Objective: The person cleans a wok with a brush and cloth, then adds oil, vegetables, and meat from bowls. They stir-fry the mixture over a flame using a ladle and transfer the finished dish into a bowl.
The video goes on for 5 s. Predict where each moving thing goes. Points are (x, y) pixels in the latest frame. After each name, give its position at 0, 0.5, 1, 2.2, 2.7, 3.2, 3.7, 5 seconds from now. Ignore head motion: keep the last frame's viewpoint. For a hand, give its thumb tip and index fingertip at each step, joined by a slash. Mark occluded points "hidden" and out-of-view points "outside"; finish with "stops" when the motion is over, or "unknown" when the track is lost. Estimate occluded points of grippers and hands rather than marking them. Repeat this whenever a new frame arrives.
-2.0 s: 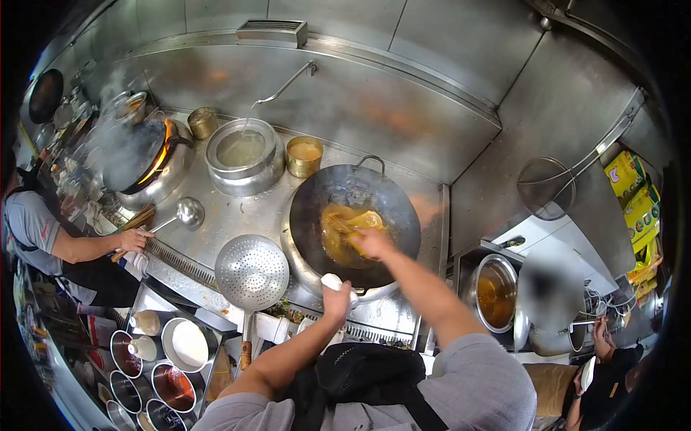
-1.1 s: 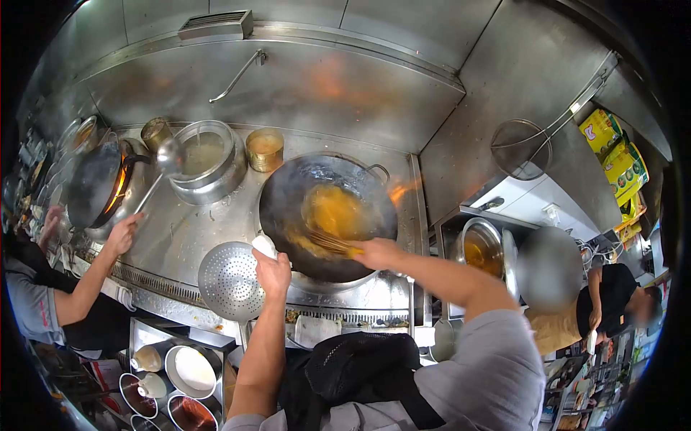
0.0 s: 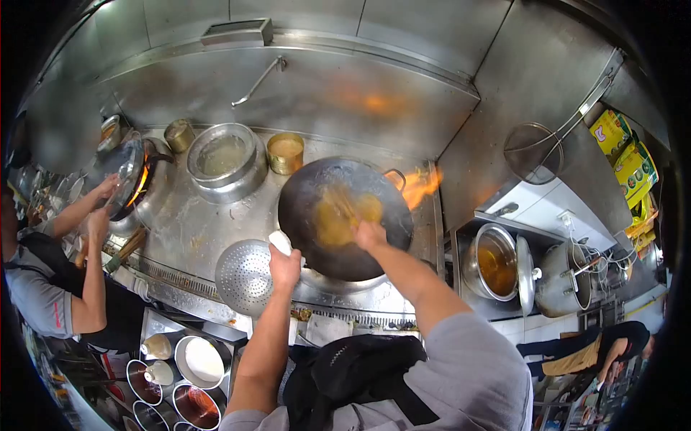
bamboo wok brush with yellow handle: (345, 210) (364, 196) (304, 212) (319, 206) (338, 255) (330, 221) (345, 194) (328, 201)
right hand: (355, 225)/(358, 217) (374, 212)/(373, 200) (310, 224)/(316, 214) (332, 221)/(336, 205) (351, 256)/(347, 246) (346, 230)/(350, 217) (352, 209)/(358, 198) (336, 221)/(342, 215)

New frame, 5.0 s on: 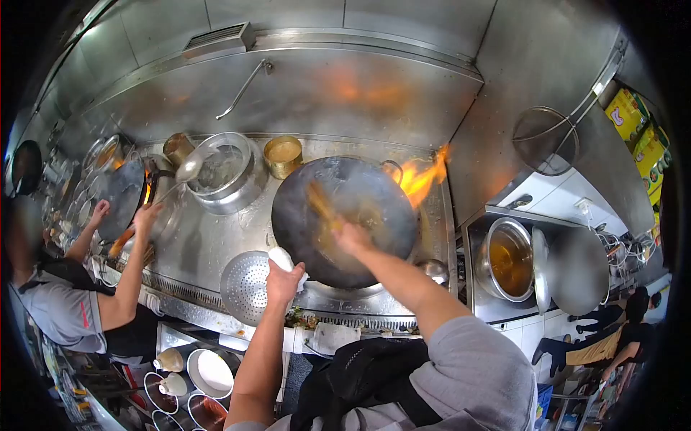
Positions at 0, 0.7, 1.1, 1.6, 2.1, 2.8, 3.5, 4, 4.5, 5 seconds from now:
large black wok: (344, 222) (345, 221) (331, 237) (352, 231) (393, 236) (348, 225) (349, 219) (345, 224) stops
bamboo wok brush with yellow handle: (325, 208) (330, 226) (422, 274) (463, 302) (427, 273) (446, 171) (434, 141) (410, 186) (339, 249) (453, 226)
small white folded cloth: (282, 260) (278, 253) (257, 265) (287, 258) (349, 297) (323, 281) (329, 281) (293, 306) (293, 331) (291, 333)
left hand: (303, 263)/(275, 257) (293, 260)/(288, 254) (270, 278)/(266, 264) (311, 279)/(290, 263) (364, 315)/(350, 283) (338, 281)/(321, 281) (345, 282)/(333, 280) (300, 308)/(295, 298) (299, 340)/(283, 322) (312, 316)/(310, 300)
right hand: (335, 228)/(341, 221) (340, 236)/(347, 224) (435, 291)/(438, 277) (470, 314)/(468, 305) (436, 274)/(429, 278) (439, 183)/(442, 174) (426, 163)/(438, 152) (414, 200)/(423, 192) (341, 246)/(344, 234) (453, 243)/(464, 226)

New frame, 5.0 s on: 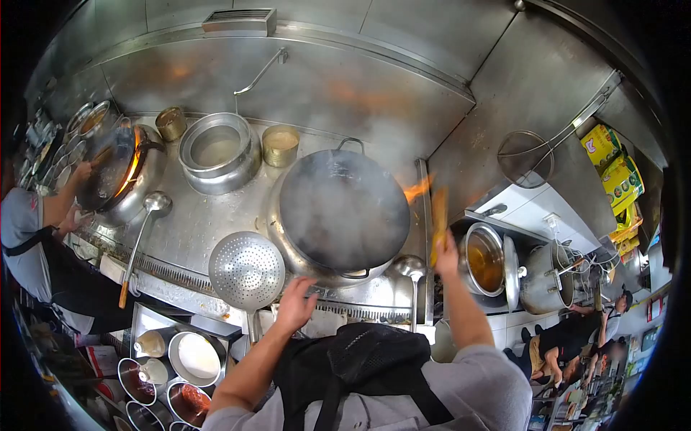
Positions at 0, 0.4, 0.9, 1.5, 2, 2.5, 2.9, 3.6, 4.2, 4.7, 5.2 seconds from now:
bamboo wok brush with yellow handle: (439, 223) (387, 313) hidden hidden hidden hidden (385, 316) stops
long steel ladle with wooden grip: (415, 293) (415, 293) (415, 293) hidden hidden hidden (459, 339) (513, 294) (433, 265) (424, 280) (416, 287)
small steel vegetable bowl: hidden hidden hidden hidden hidden hidden outside (330, 423) (282, 426) (259, 415) (363, 280)
left hand: (315, 294)/(314, 278) (350, 274)/(347, 275) (281, 372)/(270, 364) outside unknown
right hand: (439, 237)/(449, 224) (390, 329)/(399, 317) (371, 323)/(361, 315) (315, 384)/(301, 383) (333, 389)/(332, 382) (401, 354)/(400, 357) (440, 385)/(442, 380) (511, 339)/(515, 317) (436, 325)/(445, 291) (422, 360)/(436, 329) (426, 350)/(433, 330)

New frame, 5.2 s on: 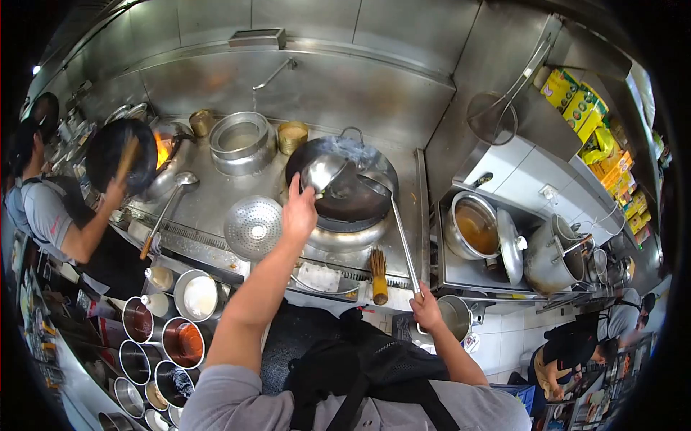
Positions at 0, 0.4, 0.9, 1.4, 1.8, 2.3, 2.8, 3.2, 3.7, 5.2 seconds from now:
long steel ladle with wooden grip: (401, 237) (407, 218) (393, 197) (396, 179) (369, 216) (406, 203) (305, 192) (174, 353) (155, 350) (160, 294)
small steel vegetable bowl: (324, 176) (352, 143) (304, 185) (267, 289) (269, 302) (274, 292) (239, 340) outside outside outside
steel meat bowl: outside outside outside outside outside outside outside outside outside (128, 298)
left hand: (310, 195)/(309, 193) (331, 164)/(332, 160) (293, 210)/(291, 216) (264, 312)/(262, 310) (267, 326)/(266, 324) (271, 315)/(270, 314) (250, 354)/(250, 362) outside outside (133, 319)/(133, 317)
right hand: (412, 299)/(419, 279) (432, 271)/(434, 250) (427, 231)/(419, 209) (403, 214)/(408, 193) (401, 254)/(395, 228) (435, 252)/(431, 227) (362, 275)/(353, 241) (217, 355)/(204, 346) (179, 360)/(167, 341) (212, 292)/(190, 289)

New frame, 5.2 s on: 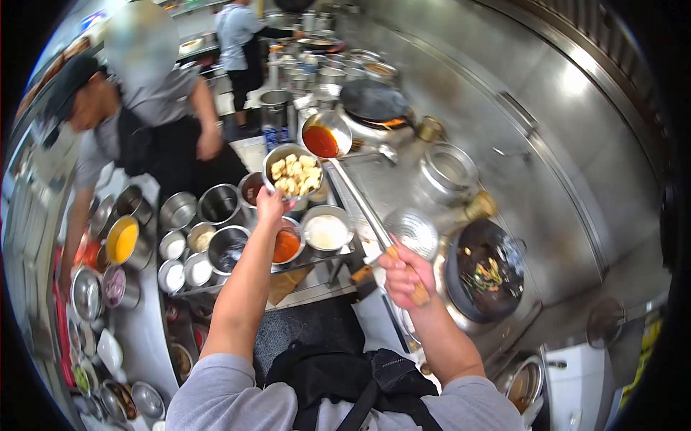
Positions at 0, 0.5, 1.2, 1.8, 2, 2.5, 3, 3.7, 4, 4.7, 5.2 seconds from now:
long steel ladle with wooden grip: (362, 205) (511, 301) (495, 294) (498, 319) (500, 332) (503, 212) (485, 196) (460, 174) (463, 165) (467, 208) (386, 257)
steel meat bowl: (293, 172) (462, 234) (464, 226) (510, 242) (481, 242) (401, 195) (168, 239) hidden hidden (135, 343) (135, 343)
left hand: (281, 187)/(280, 185) (444, 235)/(440, 236) (443, 227)/(438, 226) (487, 241)/(487, 238) (456, 251)/(453, 247) (372, 215)/(366, 215) (165, 273)/(164, 274) (245, 317)/(247, 317) (287, 293)/(287, 292) (337, 265)/(332, 255) (339, 273)/(333, 245)
right hand: (403, 247)/(387, 228) (507, 326)/(511, 311) (475, 330)/(492, 318) (474, 369)/(492, 353) (478, 378)/(495, 362) (497, 233)/(502, 222) (478, 228)/(488, 217) (455, 180)/(458, 179) (470, 172)/(468, 172) (467, 261)/(476, 236) (419, 297)/(414, 269)

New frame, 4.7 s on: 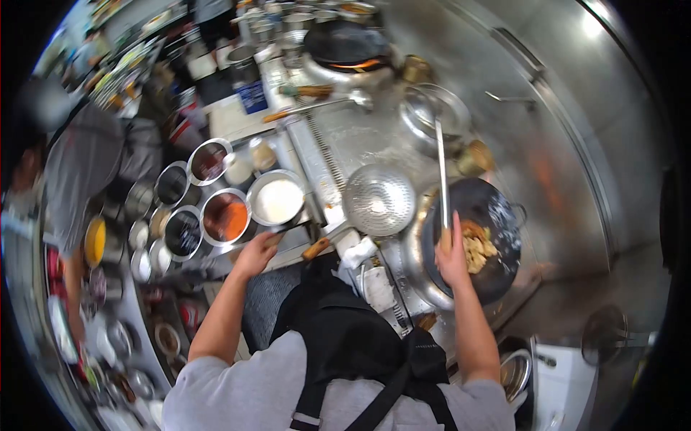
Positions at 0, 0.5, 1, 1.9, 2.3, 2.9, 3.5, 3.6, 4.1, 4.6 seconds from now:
large black wok: (474, 241) (474, 241) (474, 241) (474, 241) (474, 241) (474, 241) (463, 255) (460, 258) (471, 248) (472, 247)
small white folded cloth: (357, 254) (357, 254) (357, 254) (357, 254) (365, 249) (407, 247) (405, 288) (401, 291) (423, 276) (431, 268)
long steel ladle with wooden grip: (443, 172) (325, 240) (307, 237) (458, 275) (483, 299) (489, 295) (486, 307) (486, 315) (478, 317) (473, 322)
left hand: (277, 246)/(274, 233) (287, 252)/(276, 221) (277, 256)/(271, 221) (313, 274)/(318, 254) (364, 260)/(366, 235) (421, 238)/(418, 244) (422, 292)/(424, 291) (422, 292)/(424, 290) (435, 280)/(434, 281) (443, 269)/(441, 272)
right hand: (439, 242)/(454, 210) (367, 291)/(359, 257) (357, 289)/(338, 250) (440, 361)/(463, 324) (460, 350)/(477, 322) (464, 350)/(485, 324) (461, 369)/(479, 341) (457, 383)/(478, 356) (454, 381)/(475, 350) (454, 381)/(473, 351)

